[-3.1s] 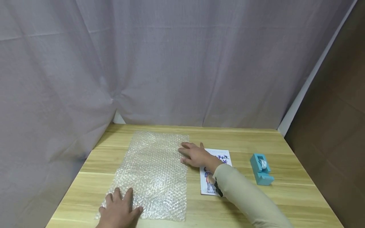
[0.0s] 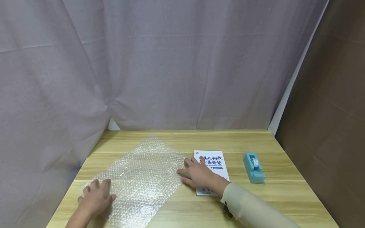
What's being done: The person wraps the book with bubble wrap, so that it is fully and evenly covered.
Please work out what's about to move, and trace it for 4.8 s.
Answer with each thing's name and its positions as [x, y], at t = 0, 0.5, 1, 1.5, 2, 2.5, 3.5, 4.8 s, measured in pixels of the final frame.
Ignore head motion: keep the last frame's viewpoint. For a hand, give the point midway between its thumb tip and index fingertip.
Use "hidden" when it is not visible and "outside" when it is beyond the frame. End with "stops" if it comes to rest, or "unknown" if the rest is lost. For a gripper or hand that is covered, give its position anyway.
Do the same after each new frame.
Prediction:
left hand: [119, 186] [119, 186] [118, 186] [117, 186] [121, 178] [136, 166] [150, 161] [172, 162]
right hand: [184, 175] [186, 174] [186, 174] [187, 174] [189, 168] [206, 160] [228, 165] [231, 171]

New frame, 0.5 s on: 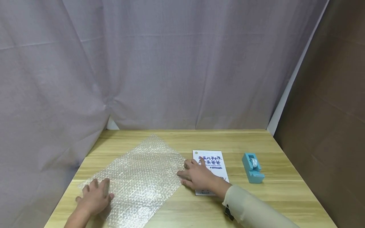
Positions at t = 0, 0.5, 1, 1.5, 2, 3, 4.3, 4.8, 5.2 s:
left hand: [118, 185] [117, 185] [116, 185] [120, 177] [134, 166] [149, 162] [171, 164] [177, 164] [182, 165]
right hand: [185, 176] [186, 176] [186, 176] [189, 170] [206, 162] [229, 169] [231, 174] stops

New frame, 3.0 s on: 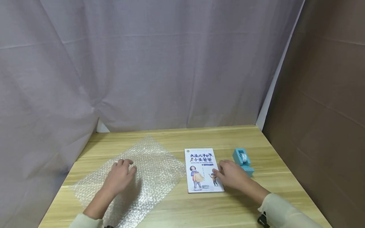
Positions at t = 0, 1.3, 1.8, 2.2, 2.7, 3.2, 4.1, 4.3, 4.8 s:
left hand: [141, 164] [163, 166] [169, 167] [174, 167] [181, 169] [188, 175] [194, 178] [195, 177] [199, 173]

